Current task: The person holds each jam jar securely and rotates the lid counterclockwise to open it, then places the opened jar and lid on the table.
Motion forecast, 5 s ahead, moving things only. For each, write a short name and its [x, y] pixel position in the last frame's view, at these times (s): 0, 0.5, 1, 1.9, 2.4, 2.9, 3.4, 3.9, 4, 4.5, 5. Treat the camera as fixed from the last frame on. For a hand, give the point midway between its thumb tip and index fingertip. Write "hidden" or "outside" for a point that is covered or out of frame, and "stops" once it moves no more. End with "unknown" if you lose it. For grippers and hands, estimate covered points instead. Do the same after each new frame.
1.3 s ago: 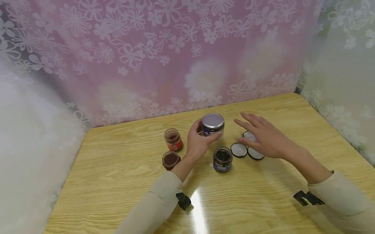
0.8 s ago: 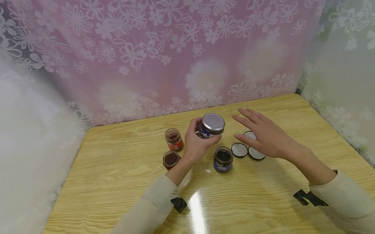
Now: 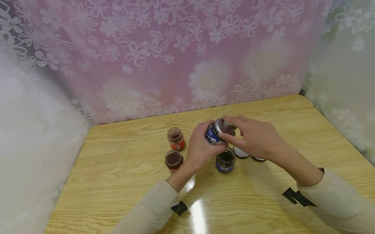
dark jam jar with blue label: [216, 134] [218, 139] [216, 141] [219, 146] [219, 141] [214, 134] [213, 130] [212, 133] [212, 134] [215, 138] [215, 139]
silver lid with jam-stained underside: [225, 127] [228, 133] [228, 135] [230, 139] [236, 127] [244, 122] [254, 123] [266, 125] [268, 126] [272, 127] [273, 130]
left hand: [227, 133] [228, 138] [228, 142] [228, 146] [226, 140] [220, 133] [219, 130] [218, 131] [218, 133] [219, 135] [221, 137]
right hand: [226, 127] [224, 132] [224, 136] [229, 141] [237, 128] [246, 121] [256, 124] [268, 126] [270, 126] [273, 127] [275, 130]

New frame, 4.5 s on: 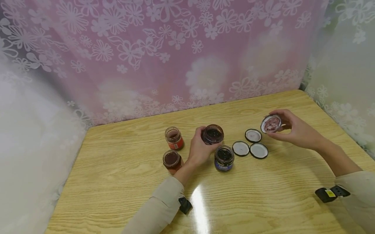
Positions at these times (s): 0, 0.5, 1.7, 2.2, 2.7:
silver lid with jam-stained underside: [271, 124] [272, 127] [272, 129] [271, 131] [273, 132]
left hand: [218, 134] [219, 136] [214, 128] [236, 128] [247, 134]

